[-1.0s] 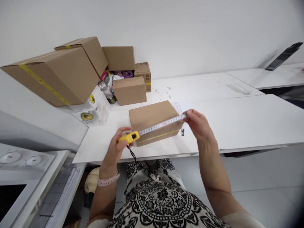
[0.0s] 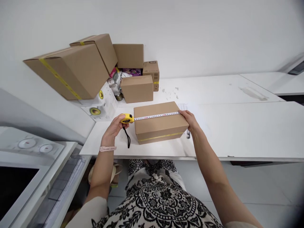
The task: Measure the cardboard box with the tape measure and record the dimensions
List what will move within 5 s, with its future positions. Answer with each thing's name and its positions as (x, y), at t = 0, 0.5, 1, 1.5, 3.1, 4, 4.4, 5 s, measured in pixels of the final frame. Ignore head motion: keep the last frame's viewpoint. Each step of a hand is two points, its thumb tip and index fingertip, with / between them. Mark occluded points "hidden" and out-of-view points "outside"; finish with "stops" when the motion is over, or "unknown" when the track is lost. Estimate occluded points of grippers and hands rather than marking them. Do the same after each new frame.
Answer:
yellow tape measure: (127, 119) (128, 120) (128, 120) (128, 121) (172, 144) (174, 141) (174, 141) (170, 141)
left hand: (126, 115)/(130, 118) (125, 117)/(130, 120) (126, 117)/(130, 120) (126, 118)/(130, 120) (178, 140)/(172, 135) (181, 139)/(173, 133) (179, 137)/(173, 133) (177, 137)/(171, 134)

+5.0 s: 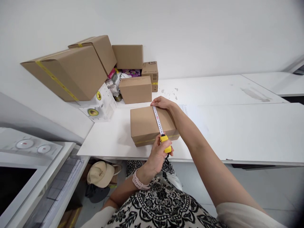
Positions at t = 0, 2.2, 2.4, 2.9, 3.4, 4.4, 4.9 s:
yellow tape measure: (166, 144) (131, 158) (124, 148) (119, 138) (144, 155) (155, 154) (156, 157)
cardboard box with yellow tape: (154, 125) (154, 125) (154, 125) (163, 129) (160, 127) stops
left hand: (171, 141)/(166, 136) (139, 166)/(134, 150) (131, 149)/(124, 141) (121, 137)/(120, 128) (148, 152)/(150, 143) (159, 151)/(160, 145) (160, 153)/(160, 143)
right hand: (151, 106)/(155, 106) (190, 137)/(189, 132) (183, 135)/(182, 129) (190, 131)/(193, 123) (188, 113)/(184, 106) (161, 110)/(157, 107) (160, 106)/(159, 111)

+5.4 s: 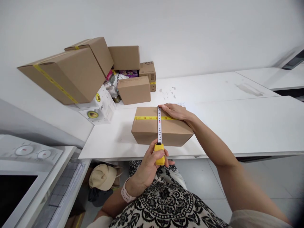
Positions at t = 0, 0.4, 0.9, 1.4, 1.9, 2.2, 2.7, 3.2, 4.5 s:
yellow tape measure: (160, 155) (160, 154) (159, 151) (159, 152) (159, 150) (159, 151) (153, 148) (120, 132) (110, 153)
cardboard box with yellow tape: (161, 126) (161, 126) (161, 126) (161, 126) (161, 126) (161, 126) (161, 126) (161, 126) (146, 125)
left hand: (164, 150)/(162, 140) (163, 149)/(161, 136) (161, 147)/(160, 134) (161, 146)/(161, 135) (161, 145)/(160, 136) (161, 145)/(161, 136) (154, 144)/(154, 138) (120, 127)/(120, 126) (118, 149)/(105, 149)
right hand: (161, 105)/(159, 109) (161, 105)/(159, 109) (161, 105)/(159, 109) (162, 106)/(158, 107) (162, 104)/(159, 108) (162, 104)/(159, 109) (168, 103)/(162, 99) (191, 124)/(182, 122) (168, 139)/(169, 132)

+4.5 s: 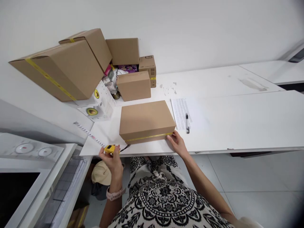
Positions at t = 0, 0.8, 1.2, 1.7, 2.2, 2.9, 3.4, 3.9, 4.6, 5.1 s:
yellow tape measure: (110, 150) (158, 166) (169, 152) (163, 138) (160, 138) stops
black and clear pen: (188, 124) (188, 124) (188, 124) (188, 121) (202, 120) (231, 102) (155, 99) (156, 101) (161, 97) (162, 98)
printed sheet of paper: (190, 114) (190, 114) (190, 114) (190, 114) (190, 114) (163, 92) (141, 108) (144, 106) stops
left hand: (118, 146)/(106, 147) (161, 179)/(162, 152) (169, 160)/(171, 141) (162, 142)/(165, 132) (181, 123)/(177, 121) (161, 112)/(157, 108) (138, 120)/(130, 112) (147, 124)/(144, 120) (151, 121)/(151, 116) (151, 121)/(150, 116)
right hand: (169, 135)/(170, 128) (174, 147)/(171, 148) (186, 132)/(187, 135) (189, 122)/(185, 120) (198, 119)/(197, 120) (226, 104)/(226, 92) (146, 96)/(147, 99) (142, 101)/(146, 101) (149, 106)/(154, 106) (151, 107)/(156, 107)

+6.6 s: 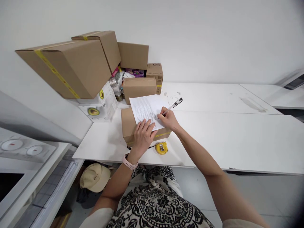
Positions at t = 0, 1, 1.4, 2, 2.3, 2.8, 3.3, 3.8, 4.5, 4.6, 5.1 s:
black and clear pen: (170, 108) (172, 108) (171, 107) (171, 107) (171, 108) (171, 108) (180, 111) (190, 131) (218, 147) (211, 144) (188, 139)
printed sheet of paper: (150, 112) (150, 113) (150, 112) (150, 113) (150, 112) (150, 113) (150, 113) (158, 115) (191, 132) stops
left hand: (156, 130)/(155, 124) (155, 130)/(155, 124) (155, 130)/(155, 124) (155, 130)/(155, 125) (155, 130)/(155, 124) (155, 130)/(155, 124) (155, 130)/(155, 124) (152, 132)/(156, 128) (164, 158)/(164, 146) (165, 157)/(163, 145) (165, 155)/(160, 145)
right hand: (158, 116)/(163, 116) (159, 116)/(163, 116) (159, 116)/(163, 116) (160, 115)/(163, 116) (160, 115)/(163, 116) (160, 115)/(163, 115) (165, 108)/(167, 111) (177, 118)/(184, 120) (208, 139)/(211, 141) (203, 136)/(204, 137) (186, 133)/(181, 127)

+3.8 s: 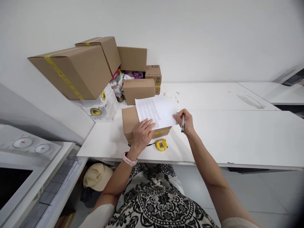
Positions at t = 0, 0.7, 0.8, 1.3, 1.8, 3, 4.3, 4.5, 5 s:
yellow tape measure: (161, 145) (162, 145) (162, 145) (162, 145) (126, 152) (110, 129) (114, 125) stops
black and clear pen: (183, 122) (213, 141) (207, 138) (184, 134) (182, 137) stops
printed sheet of paper: (156, 113) (189, 129) stops
left hand: (151, 129)/(155, 125) (164, 154)/(163, 142) (164, 154)/(163, 142) (165, 151)/(159, 142) (123, 149)/(118, 140) (108, 129)/(109, 123) (112, 124)/(115, 126) stops
right hand: (175, 115)/(181, 117) (206, 136)/(209, 137) (201, 132)/(202, 133) (185, 130)/(180, 125) (173, 131)/(171, 126) (174, 110)/(177, 115) (165, 113)/(163, 115) (165, 113)/(163, 115) (164, 113)/(165, 116)

